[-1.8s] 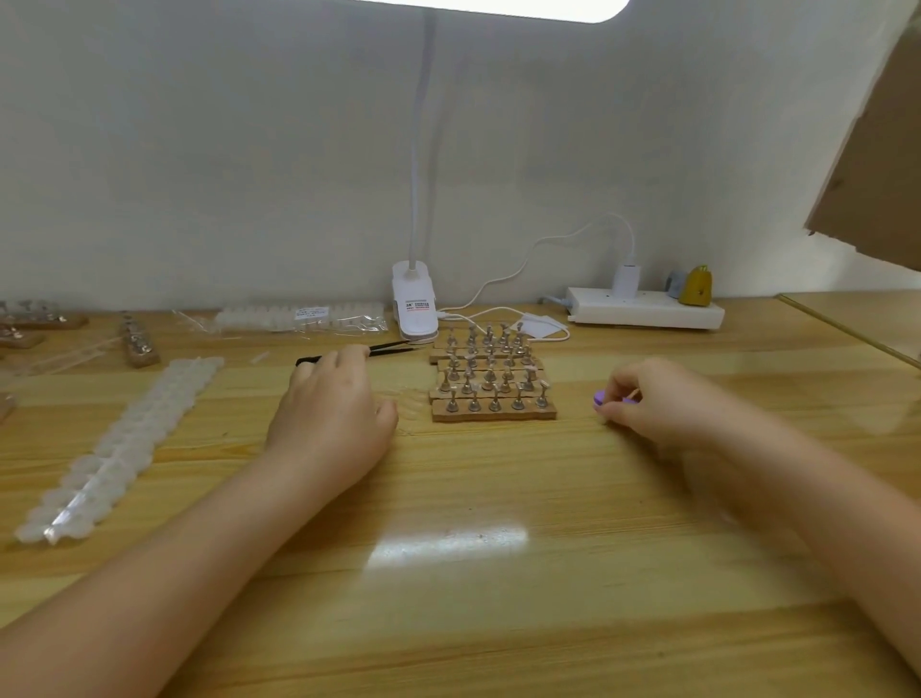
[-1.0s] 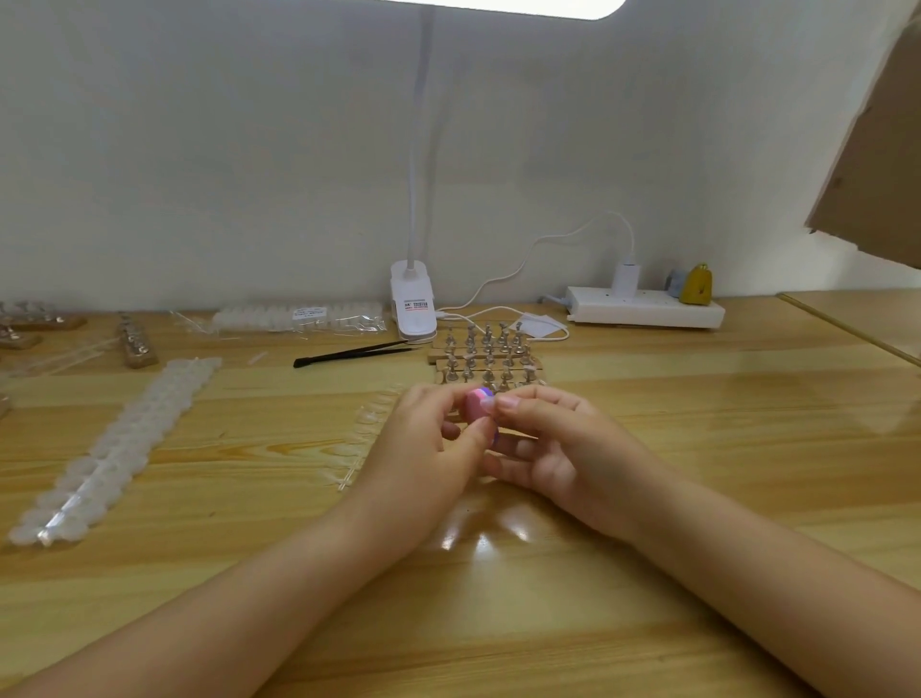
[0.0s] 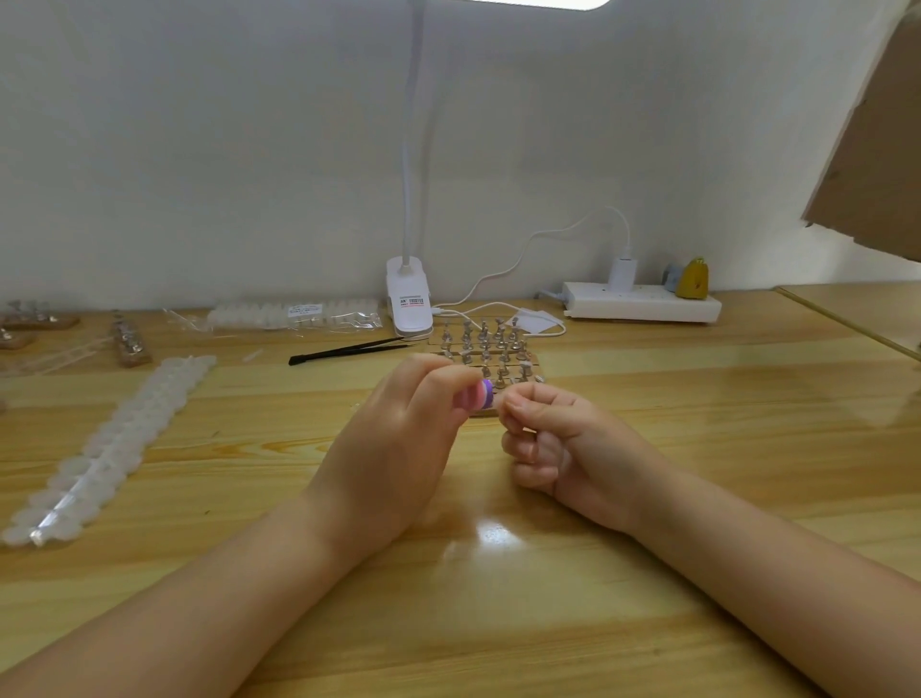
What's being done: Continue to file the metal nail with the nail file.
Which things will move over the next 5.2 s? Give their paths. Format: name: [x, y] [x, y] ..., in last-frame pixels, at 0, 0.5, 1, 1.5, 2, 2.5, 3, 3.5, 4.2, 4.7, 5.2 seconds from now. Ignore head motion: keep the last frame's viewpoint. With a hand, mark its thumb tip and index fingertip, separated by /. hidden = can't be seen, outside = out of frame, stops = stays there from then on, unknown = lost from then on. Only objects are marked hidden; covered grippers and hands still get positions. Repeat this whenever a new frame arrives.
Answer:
pink and purple nail buffer: [475, 394] [490, 401] [475, 394] [499, 400] [482, 396] [518, 424] [490, 404] [509, 416] [486, 410] [490, 399] [494, 400]
left hand: [470, 401]/[480, 369] [488, 413]/[501, 378] [475, 401]/[485, 364] [464, 413]/[499, 394] [468, 407]/[488, 376] [475, 432]/[514, 416] [462, 412]/[493, 389] [497, 422]/[512, 397] [480, 413]/[493, 387] [486, 402]/[491, 379] [465, 409]/[495, 397]

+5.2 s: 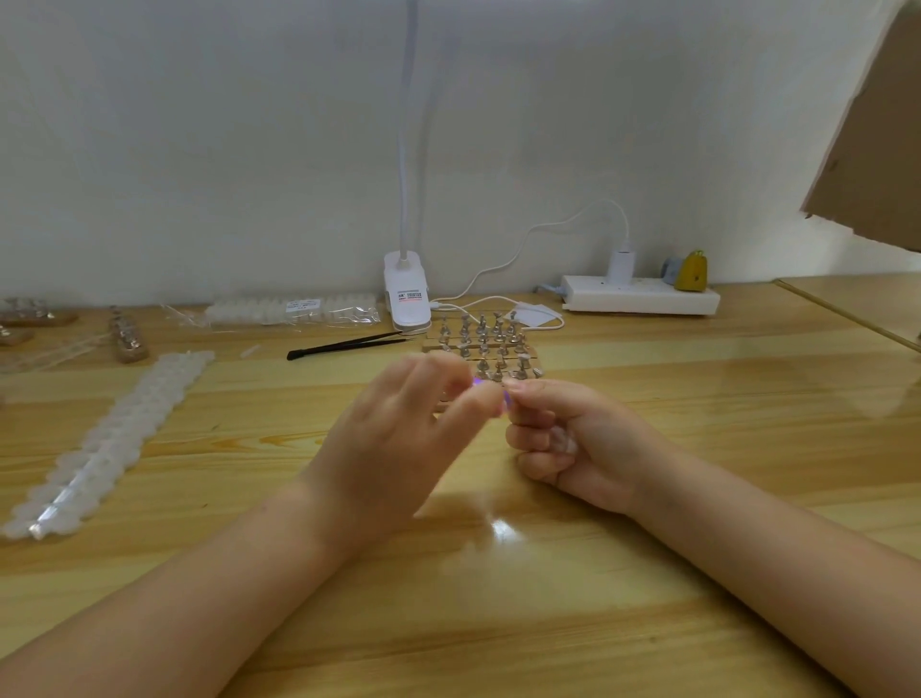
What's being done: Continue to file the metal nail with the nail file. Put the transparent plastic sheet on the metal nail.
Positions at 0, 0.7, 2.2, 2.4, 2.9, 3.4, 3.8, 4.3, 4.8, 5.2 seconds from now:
pink and purple nail buffer: [492, 393] [485, 399] [472, 479] stops
clear plastic nail tip: hidden [503, 409] [482, 416] [469, 409] [439, 395] [414, 383] [416, 384] [477, 397] [481, 402] [485, 409]
small metal nail stand: hidden hidden hidden [536, 385] [537, 391] [537, 393] [537, 394] [493, 402] [491, 406] [492, 413]
left hand: [462, 401]/[492, 388] [469, 400]/[484, 383] [492, 427]/[484, 418] [425, 388]/[425, 373] [421, 382]/[421, 366] [411, 374]/[410, 360] [415, 376]/[413, 360] [480, 406]/[473, 385] [483, 410]/[479, 392] [492, 417]/[489, 403]
right hand: [502, 393]/[508, 405] [498, 401]/[502, 414] [487, 378]/[485, 422] [543, 379]/[555, 385] [529, 400]/[538, 387] [529, 397]/[533, 386] [531, 389]/[533, 385] [490, 415]/[485, 400] [490, 413]/[481, 401] [489, 414]/[484, 412]

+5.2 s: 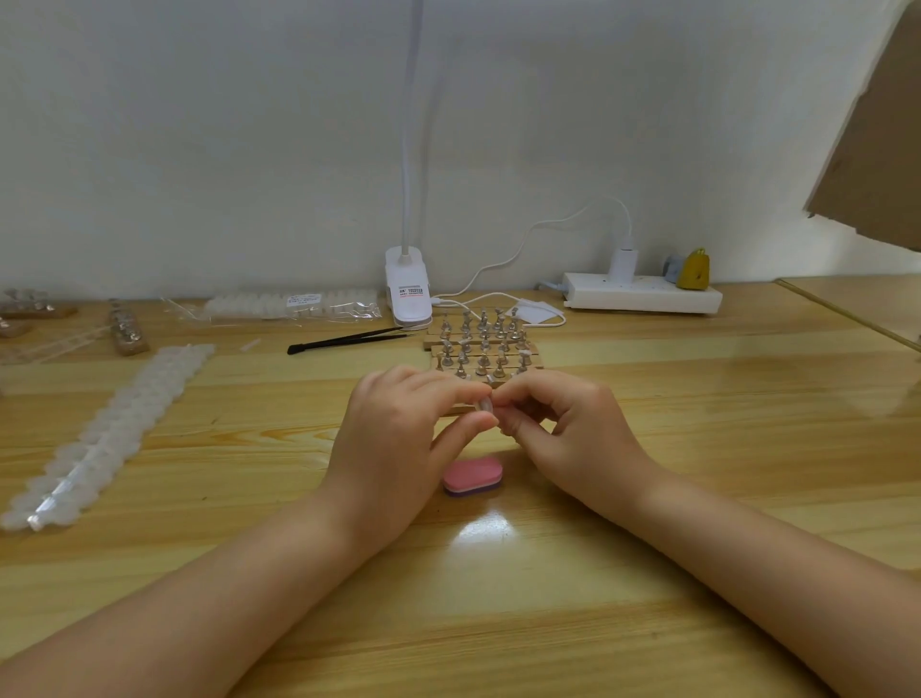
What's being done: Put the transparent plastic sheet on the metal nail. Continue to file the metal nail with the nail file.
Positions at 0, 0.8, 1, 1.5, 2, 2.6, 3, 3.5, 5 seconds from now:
pink and purple nail buffer: [472, 475] [472, 475] [472, 475] [472, 475] [472, 475] [472, 475] [472, 475] [472, 475] [474, 403]
clear plastic nail tip: [486, 404] [501, 384] [536, 357] [540, 376] hidden hidden hidden hidden [537, 366]
clear plastic nail tip: hidden hidden hidden hidden hidden [491, 379] [474, 392] [496, 380] hidden
small metal nail stand: [494, 409] [505, 395] [539, 369] [542, 390] hidden hidden hidden hidden hidden
clear plastic sprue of nail tips: hidden [441, 385] [382, 385] [372, 395] [486, 350] [487, 348] [469, 367] [412, 355] [330, 430]
left hand: [493, 413]/[490, 399] [465, 389]/[443, 363] [406, 404]/[347, 411] [354, 386]/[345, 396] [476, 398]/[479, 388] [477, 376]/[484, 378] [465, 380]/[458, 390] [419, 347]/[425, 372] [480, 418]/[487, 384]
right hand: [490, 409]/[485, 407] [501, 397]/[503, 398] [530, 368]/[534, 373] [530, 388]/[540, 393] [498, 374]/[490, 390] [489, 385]/[483, 395] [475, 393]/[466, 402] [496, 383]/[499, 394] [492, 405]/[482, 405]

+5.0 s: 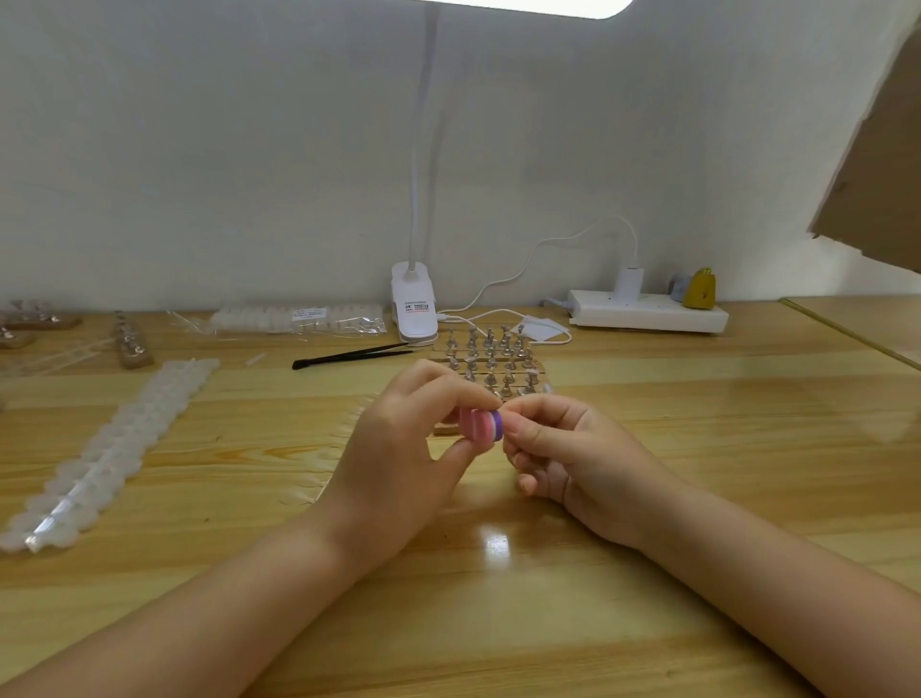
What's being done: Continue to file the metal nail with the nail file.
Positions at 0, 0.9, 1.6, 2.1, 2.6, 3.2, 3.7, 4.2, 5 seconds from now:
pink and purple nail buffer: [482, 425] [496, 424] [501, 430] [461, 411] [493, 424] [493, 408] [471, 415] [506, 430] [524, 455]
left hand: [489, 440]/[496, 406] [507, 454]/[499, 386] [502, 439]/[509, 408] [467, 421]/[470, 395] [498, 442]/[495, 408] [495, 421]/[511, 378] [470, 420]/[487, 385] [505, 427]/[513, 402] [511, 447]/[525, 434]
right hand: [501, 427]/[492, 428] [504, 428]/[497, 431] [505, 428]/[499, 430] [505, 426]/[497, 427] [504, 429]/[504, 436] [507, 421]/[506, 419] [509, 419]/[505, 417] [506, 424]/[508, 432] [503, 431]/[513, 448]

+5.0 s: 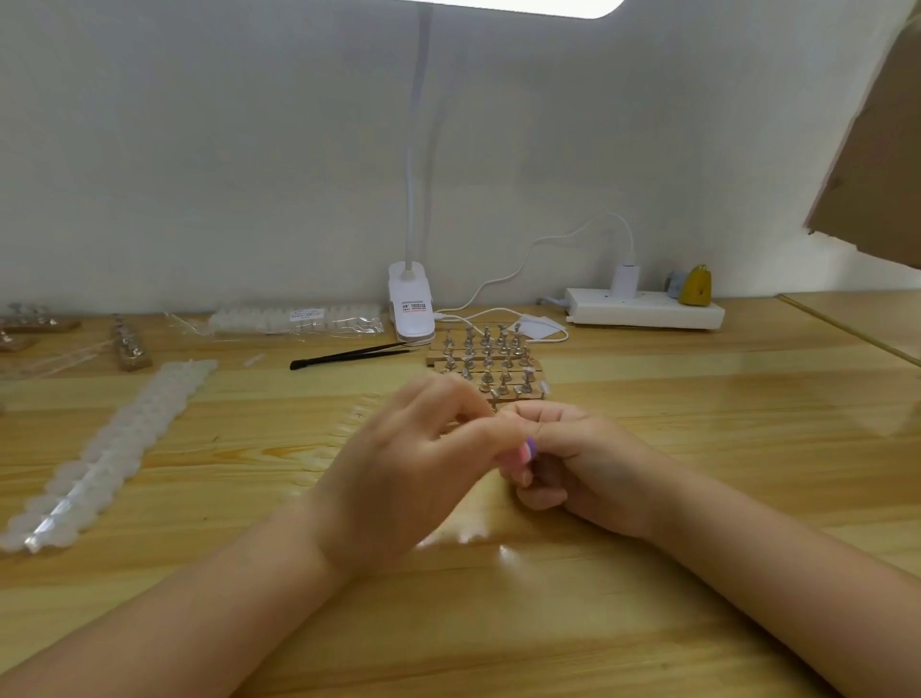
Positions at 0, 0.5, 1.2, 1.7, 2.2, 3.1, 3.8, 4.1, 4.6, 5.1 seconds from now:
pink and purple nail buffer: [518, 452] [490, 428] [477, 420] [519, 447] [469, 406] [521, 446] [501, 423] [534, 454] [489, 426] [506, 424]
clear plastic nail tip: hidden [508, 438] [507, 433] [506, 426] [506, 419] hidden hidden hidden [512, 432] hidden
left hand: [506, 444]/[520, 430] [491, 423]/[497, 407] [479, 416]/[491, 400] [500, 445]/[522, 439] [460, 402]/[465, 397] [508, 439]/[522, 420] [487, 419]/[505, 418] [515, 446]/[523, 440] [489, 434]/[487, 412] [509, 433]/[508, 405]
right hand: [498, 428]/[508, 444] [488, 422]/[509, 444] [491, 421]/[514, 446] [492, 416]/[512, 440] [496, 407]/[515, 432] [482, 429]/[504, 444] [493, 410]/[501, 432] [488, 422]/[489, 443] [494, 406]/[503, 436] [497, 407]/[497, 427]

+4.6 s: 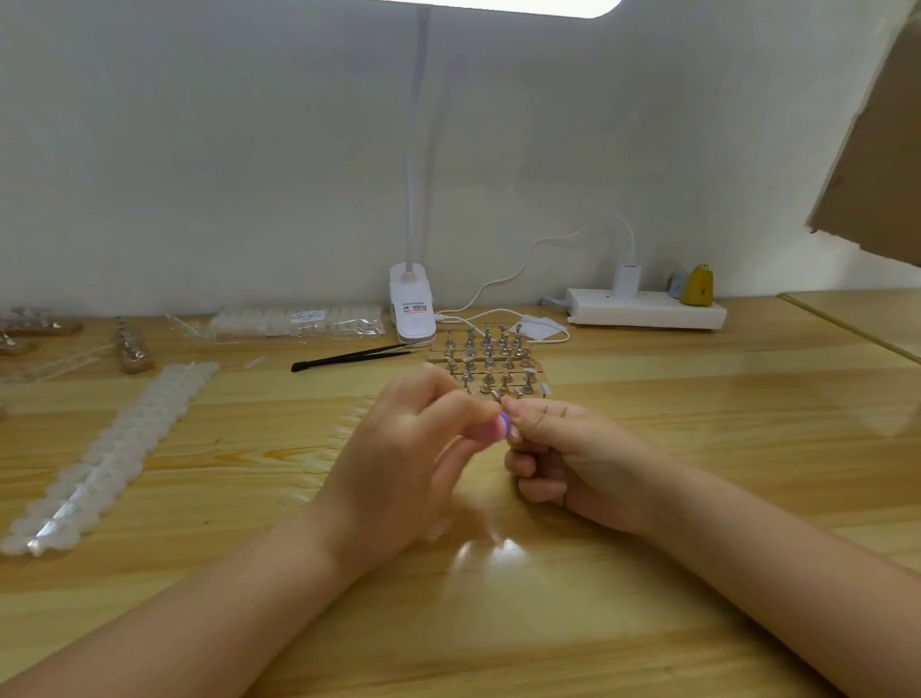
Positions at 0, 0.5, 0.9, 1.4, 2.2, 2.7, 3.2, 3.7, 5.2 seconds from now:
pink and purple nail buffer: [491, 427] [507, 426] [496, 422] [496, 424] [499, 421] [510, 423] [482, 417] [539, 456] [479, 423]
left hand: [491, 435]/[488, 414] [510, 435]/[509, 406] [503, 433]/[491, 414] [493, 419]/[491, 402] [500, 434]/[505, 397] [513, 433]/[512, 397] [483, 411]/[470, 410] [512, 441]/[531, 429] [476, 414]/[476, 402]
right hand: [495, 407]/[504, 438] [498, 409]/[499, 428] [502, 404]/[505, 428] [503, 402]/[505, 425] [506, 392]/[499, 416] [508, 391]/[504, 421] [501, 399]/[510, 431] [494, 404]/[502, 438] [496, 408]/[511, 443]

